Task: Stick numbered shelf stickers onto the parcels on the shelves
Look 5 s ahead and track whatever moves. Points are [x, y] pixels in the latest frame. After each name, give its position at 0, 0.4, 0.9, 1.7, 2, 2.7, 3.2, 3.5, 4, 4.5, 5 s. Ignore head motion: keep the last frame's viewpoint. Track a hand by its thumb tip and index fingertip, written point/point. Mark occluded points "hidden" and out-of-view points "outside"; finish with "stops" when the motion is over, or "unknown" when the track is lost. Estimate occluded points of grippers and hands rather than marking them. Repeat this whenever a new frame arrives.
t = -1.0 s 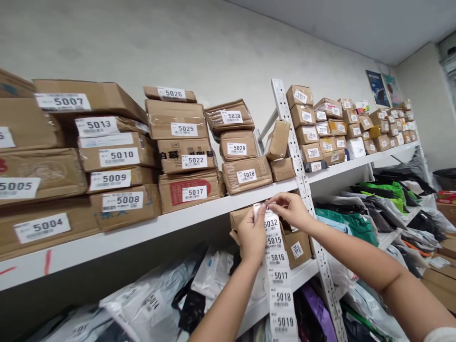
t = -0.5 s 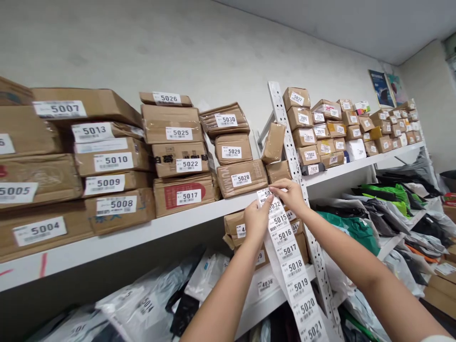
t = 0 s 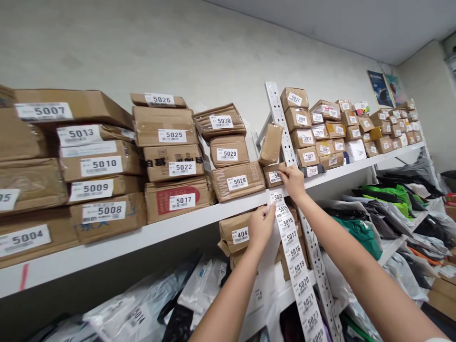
strip of numbered stickers: [297, 266] [293, 264] [300, 260] [351, 259] [363, 294] outside [354, 333] [361, 331] [372, 327] [383, 333] [398, 329]
small brown cardboard parcel: [271, 144] [271, 144] [271, 144] [278, 132] [301, 227] [316, 244] [329, 251] [327, 249] [312, 236] [276, 133] [273, 141]
left hand: [275, 204]/[266, 221] [269, 206]/[268, 220] [275, 188]/[276, 199] [280, 168]/[259, 138] [282, 258]/[293, 256] [297, 276]/[313, 270] [308, 272]/[326, 271] [313, 272]/[333, 266] [294, 258]/[314, 250] [274, 157]/[273, 136] [274, 162]/[270, 142]
right hand: [279, 173]/[275, 171] [272, 185]/[270, 181] [284, 188]/[287, 195] [331, 189]/[323, 195] [354, 234]/[347, 241] [338, 300]/[340, 317] [344, 267]/[358, 300] [345, 260]/[366, 294] [359, 280]/[376, 307] [373, 299]/[385, 320] [391, 306]/[407, 331]

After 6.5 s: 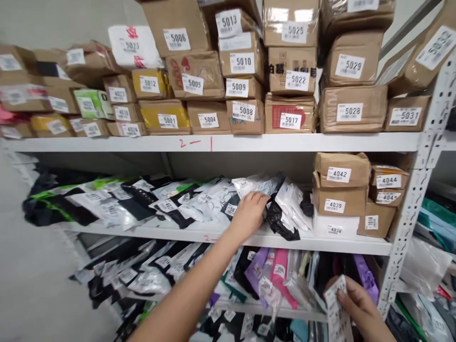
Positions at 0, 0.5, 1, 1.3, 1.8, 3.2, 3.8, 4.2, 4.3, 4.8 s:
strip of numbered stickers: [338, 312] [235, 250] [232, 249] [233, 252] [238, 247] [230, 238] [231, 244] [242, 248] [244, 247] [248, 247]
translucent white mailer bag 5014: [249, 190] [227, 188] [221, 192] [229, 198] [232, 200] [231, 198] [236, 187] [242, 206] [244, 210] [241, 188]
grey-blue mailer bag: [269, 185] [258, 193] [252, 190] [252, 193] [254, 195] [238, 179] [245, 179] [244, 173] stops
black plastic mailer bag: [278, 220] [278, 220] [278, 220] [278, 220] [278, 220] [278, 220] [278, 220] [271, 207] [270, 206] [266, 205]
left hand: [257, 213]/[273, 200] [252, 194]/[268, 191] [249, 199]/[248, 203] [243, 208]/[260, 202] [246, 212]/[260, 204] [252, 207]/[247, 206] [252, 206]/[255, 203] [257, 210]/[252, 211] [256, 209]/[258, 212] [263, 204]/[263, 210]
right hand: [337, 291]/[326, 292] [240, 230]/[244, 225] [241, 224]/[244, 226] [243, 225]/[246, 225] [246, 224]/[250, 224] [248, 201]/[248, 217] [234, 222]/[235, 234] [252, 224]/[254, 228] [254, 222]/[255, 224] [263, 217]/[262, 222]

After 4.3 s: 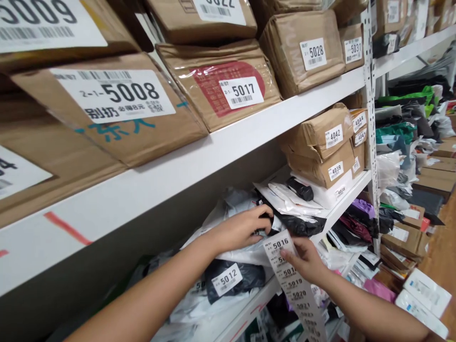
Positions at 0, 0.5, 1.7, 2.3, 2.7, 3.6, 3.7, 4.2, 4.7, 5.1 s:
strip of numbered stickers: [294, 285] [299, 280] [285, 277] [329, 277] [323, 269] [320, 270] [323, 272] [331, 280] [316, 271] [305, 266]
translucent white mailer bag 5014: [242, 253] [212, 233] stops
black plastic mailer bag: [269, 219] [267, 222] [261, 207] [269, 207] [269, 207] [269, 207] [269, 207] [269, 207] [272, 219] [267, 215]
black plastic mailer bag: [305, 225] [305, 225] [305, 225] [307, 229] [297, 224] [302, 224] [302, 223] [304, 226] [292, 214] [292, 214]
left hand: [263, 236]/[266, 237] [264, 224]/[270, 230] [268, 224]/[269, 224] [289, 245]/[293, 226] [288, 246]/[300, 222] [293, 224]/[293, 229] [292, 224]/[293, 227] [287, 225]/[288, 223] [259, 228]/[264, 222] [261, 214]/[265, 211]
right hand: [280, 250]/[276, 252] [287, 235]/[283, 241] [278, 235]/[279, 248] [322, 252]/[319, 251] [308, 229]/[309, 242] [300, 232]/[311, 242] [302, 233]/[312, 242] [321, 273]/[337, 268] [299, 252]/[305, 253] [291, 252]/[296, 249]

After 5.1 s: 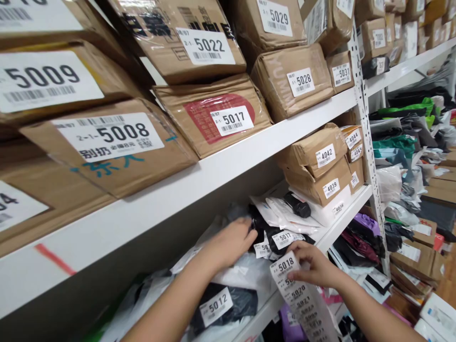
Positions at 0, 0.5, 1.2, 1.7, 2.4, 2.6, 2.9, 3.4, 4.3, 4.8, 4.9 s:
strip of numbered stickers: [299, 296] [297, 294] [271, 273] [272, 270] [273, 265] [276, 268] [280, 274] [286, 273] [299, 286] [296, 288] [296, 282]
black plastic mailer bag: [261, 237] [261, 248] stops
black plastic mailer bag: [283, 241] [283, 241] [283, 241] [283, 241] [283, 241] [283, 241] [283, 241] [283, 241] [274, 239] [281, 240] [280, 239]
white plastic mailer bag: [274, 213] [267, 214] [263, 214] [262, 215] [259, 210] [258, 210] [257, 210] [257, 208] [277, 216] [276, 209] [276, 209]
left hand: [255, 235]/[260, 231] [267, 238]/[268, 246] [259, 242]/[275, 243] [267, 249]/[266, 245] [271, 226]/[267, 234] [272, 228]/[267, 235] [271, 226]/[272, 232] [267, 226]/[275, 227] [269, 211]/[272, 215] [274, 224]/[279, 228] unknown
right hand: [284, 279]/[291, 275] [282, 283]/[290, 279] [271, 289]/[281, 280] unknown

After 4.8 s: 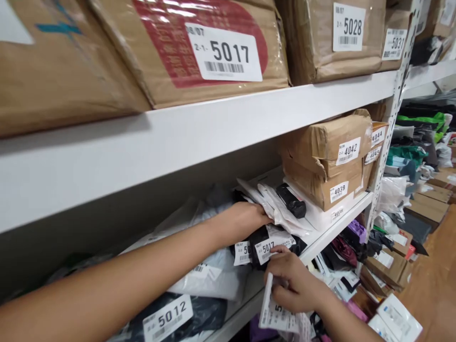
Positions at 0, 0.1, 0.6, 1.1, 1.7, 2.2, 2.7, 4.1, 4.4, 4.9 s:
strip of numbered stickers: [279, 312] [282, 305] [290, 295] [284, 281] [284, 277] [283, 283] [284, 288] [288, 309] [292, 298] [286, 297]
black plastic mailer bag: [269, 245] [269, 244] [264, 241] [262, 244] [262, 236] [262, 248] [271, 262] stops
white plastic mailer bag: [267, 204] [267, 204] [269, 200] [269, 200] [269, 200] [269, 200] [269, 200] [264, 206] [251, 205] [251, 199]
right hand: [277, 294]/[277, 294] [280, 288]/[280, 290] [273, 262]/[279, 268] [273, 240]/[275, 249] [273, 226]/[271, 242] [273, 223]/[274, 240] [273, 225]/[277, 242] [266, 271]/[270, 275] [271, 254]/[274, 260] [268, 236]/[267, 242]

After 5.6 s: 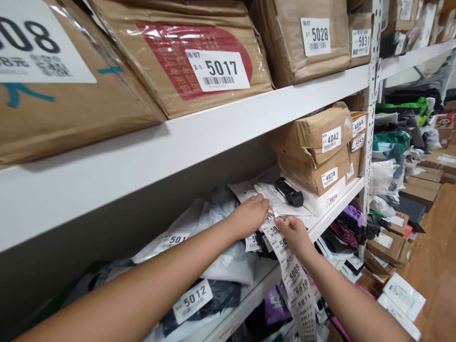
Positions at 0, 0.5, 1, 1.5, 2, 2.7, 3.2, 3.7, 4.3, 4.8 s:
strip of numbered stickers: [293, 276] [302, 278] [309, 267] [301, 267] [301, 269] [323, 271] [304, 260] [304, 260] [321, 267] [331, 266]
small black wrapped parcel: [289, 192] [289, 192] [289, 192] [289, 192] [289, 192] [289, 192] [289, 192] [289, 192] [291, 193] [280, 196]
left hand: [268, 211]/[266, 212] [264, 211]/[268, 203] [267, 225]/[269, 228] [278, 216]/[276, 217] [276, 210]/[276, 211] [276, 215]/[269, 202] [279, 212]/[276, 216] [281, 208]/[279, 207] [301, 203]/[286, 186] [280, 205]/[278, 189]
right hand: [272, 220]/[286, 231] [285, 249]/[305, 257] [286, 238]/[288, 208] [281, 216]/[286, 222] [279, 215]/[290, 225] [304, 253]/[304, 254] [287, 214]/[285, 222] [285, 215]/[300, 226] [314, 240]/[316, 244] [318, 235]/[315, 239]

